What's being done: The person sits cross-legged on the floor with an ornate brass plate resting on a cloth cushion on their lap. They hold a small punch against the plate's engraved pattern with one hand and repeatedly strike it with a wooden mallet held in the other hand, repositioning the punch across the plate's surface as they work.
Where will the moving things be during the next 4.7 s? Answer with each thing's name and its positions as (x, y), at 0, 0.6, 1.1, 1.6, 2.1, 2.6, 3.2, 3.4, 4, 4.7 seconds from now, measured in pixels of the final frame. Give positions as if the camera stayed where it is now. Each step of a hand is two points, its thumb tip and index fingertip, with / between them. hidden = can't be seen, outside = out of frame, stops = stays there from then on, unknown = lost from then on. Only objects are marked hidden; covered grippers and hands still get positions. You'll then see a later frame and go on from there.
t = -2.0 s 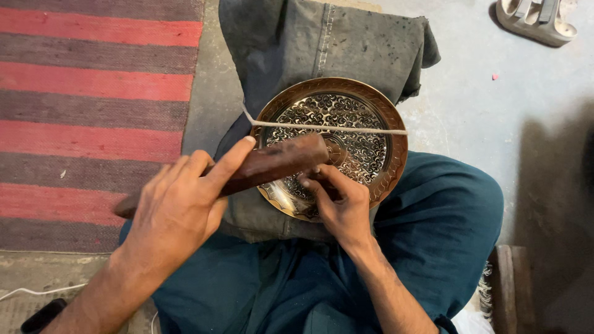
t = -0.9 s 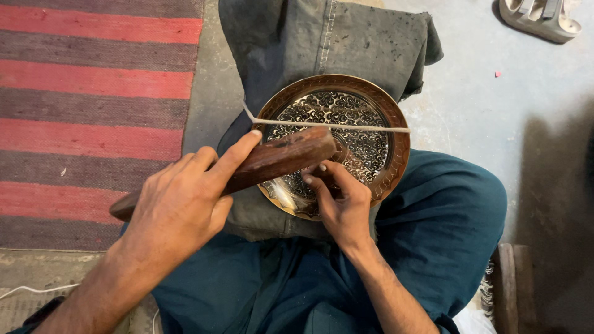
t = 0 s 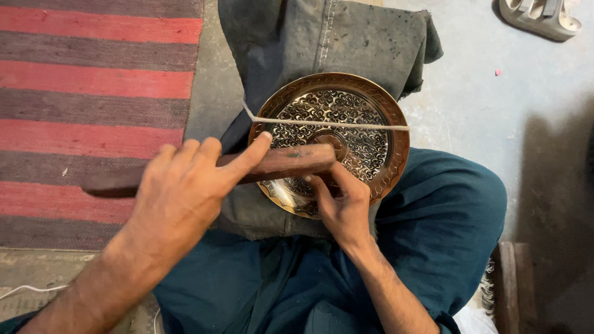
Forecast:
dark wooden mallet stick: (223, 170) (224, 167) (174, 193) (225, 184) (228, 179) (210, 173) (220, 170) (214, 171) (236, 159) (236, 164)
small metal punch: (328, 166) (333, 165) (313, 163) stops
left hand: (219, 171)/(264, 131) (206, 201)/(216, 138) (240, 215)/(205, 172) (221, 224)/(209, 159) (208, 215)/(220, 144) (200, 186)/(238, 135) (205, 173)/(237, 129) (206, 176)/(237, 128) (210, 187)/(230, 128) (209, 187)/(229, 135)
right hand: (312, 178)/(314, 166) (332, 164)/(333, 151) (307, 175)/(304, 159) (305, 175)/(305, 164) (306, 174)/(306, 162) (306, 173)/(309, 162) (308, 174)/(310, 158) (310, 175)/(312, 158) stops

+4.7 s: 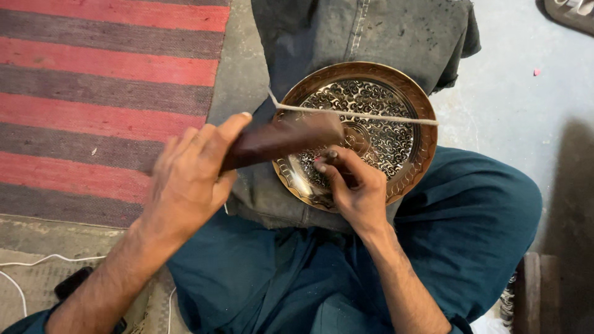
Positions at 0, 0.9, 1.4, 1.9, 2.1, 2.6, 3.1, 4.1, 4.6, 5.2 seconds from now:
dark wooden mallet stick: (252, 148) (251, 140) (238, 152) (239, 153) (243, 146) (244, 166) (249, 179) (249, 168) (240, 184) (244, 179)
small metal punch: (329, 157) (328, 158) (328, 165) (332, 158) (330, 161) (352, 157) (336, 164) (328, 167) (332, 162) (333, 164)
left hand: (225, 169)/(247, 117) (230, 165)/(247, 118) (225, 164)/(253, 120) (223, 181)/(228, 129) (234, 181)/(235, 120) (229, 201)/(233, 141) (238, 211)/(239, 156) (227, 189)/(252, 139) (230, 217)/(232, 154) (235, 201)/(245, 140)
right hand: (328, 166)/(327, 150) (327, 170)/(326, 153) (329, 171)/(325, 154) (327, 169)/(327, 154) (326, 170)/(327, 156) (342, 167)/(342, 155) (331, 175)/(330, 161) (328, 174)/(323, 162) (328, 175)/(327, 161) (329, 176)/(329, 157)

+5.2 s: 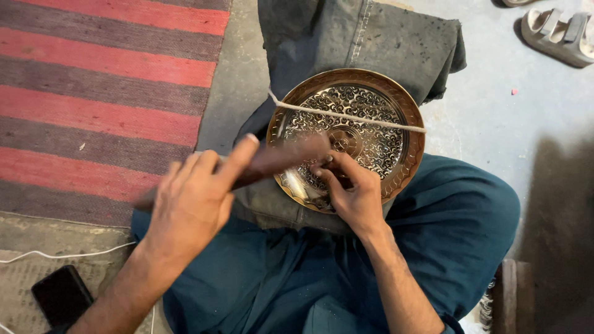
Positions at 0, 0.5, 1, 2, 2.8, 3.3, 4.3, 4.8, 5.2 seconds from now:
dark wooden mallet stick: (241, 170) (243, 164) (247, 162) (236, 170) (239, 171) (245, 167) (164, 229) (163, 246) (162, 262)
small metal punch: (326, 161) (326, 160) (323, 162) (322, 168) (323, 167) (323, 167) (472, 150) (440, 171) (428, 180)
left hand: (232, 192)/(245, 132) (226, 181)/(250, 131) (230, 181)/(243, 130) (227, 179)/(248, 138) (230, 183)/(249, 140) (232, 187)/(245, 139) (188, 235)/(160, 211) unknown
right hand: (321, 172)/(322, 154) (321, 172)/(321, 153) (320, 174)/(320, 156) (322, 175)/(318, 160) (321, 177)/(318, 163) (320, 178)/(317, 165) (475, 150)/(481, 144) (434, 171)/(433, 168) (426, 176)/(423, 169)

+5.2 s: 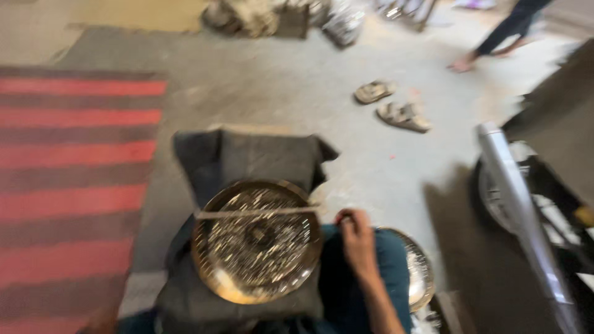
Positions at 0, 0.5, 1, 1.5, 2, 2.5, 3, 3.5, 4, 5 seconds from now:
dark wooden mallet stick: outside outside outside (158, 318) (165, 304) (144, 314) (158, 310) (129, 321) (159, 332) (174, 311)
small metal punch: (346, 219) (269, 253) (233, 267) (236, 270) (239, 269) (239, 271) (239, 272) (252, 254) (233, 266) (236, 267)
right hand: (343, 216)/(340, 211) (267, 260)/(264, 244) (233, 278)/(226, 262) (236, 281)/(232, 268) (239, 280)/(234, 265) (240, 281)/(233, 267) (240, 279)/(234, 266) (249, 265)/(243, 254) (236, 277)/(229, 264) (240, 279)/(234, 264)

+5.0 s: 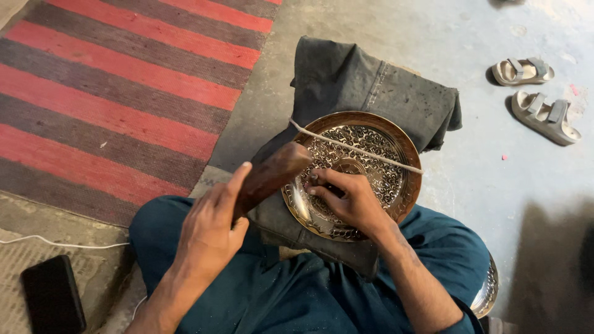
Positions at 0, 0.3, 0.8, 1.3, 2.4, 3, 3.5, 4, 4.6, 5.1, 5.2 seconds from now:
dark wooden mallet stick: (252, 188) (246, 196) (249, 188) (255, 185) (241, 192) (248, 187) (251, 181) (244, 181) (251, 186) (245, 190) (238, 194)
small metal punch: (314, 179) (317, 182) (315, 180) (313, 178) (314, 180) (318, 180) (317, 180) (317, 180) (315, 180) (330, 180) (342, 174)
left hand: (239, 214)/(247, 165) (237, 209)/(253, 165) (240, 209)/(250, 161) (244, 209)/(245, 160) (233, 214)/(244, 167) (243, 217)/(237, 164) (240, 207)/(247, 159) (242, 204)/(243, 162) (242, 206)/(246, 163) (234, 216)/(236, 173) (237, 219)/(228, 178)
right hand: (314, 192)/(313, 175) (313, 191)/(314, 182) (316, 191)/(312, 174) (315, 192)/(311, 173) (316, 193)/(310, 178) (317, 191)/(313, 173) (319, 191)/(315, 173) (318, 192)/(314, 175) (317, 194)/(313, 176) (326, 190)/(322, 176) (336, 186)/(333, 171)

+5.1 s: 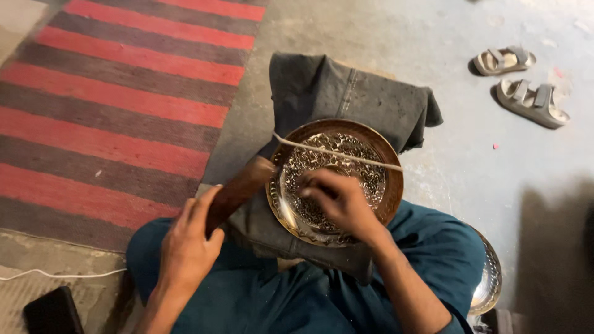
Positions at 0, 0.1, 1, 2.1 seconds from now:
dark wooden mallet stick: (227, 201) (219, 206) (237, 206) (239, 207)
small metal punch: (309, 183) (321, 176) (315, 190) (320, 196)
left hand: (219, 228)/(216, 185) (220, 231)/(207, 190) (224, 233)/(225, 182) (235, 218)/(242, 174)
right hand: (307, 192)/(300, 179) (316, 188)/(312, 174) (311, 201)/(309, 186) (313, 202)/(311, 190)

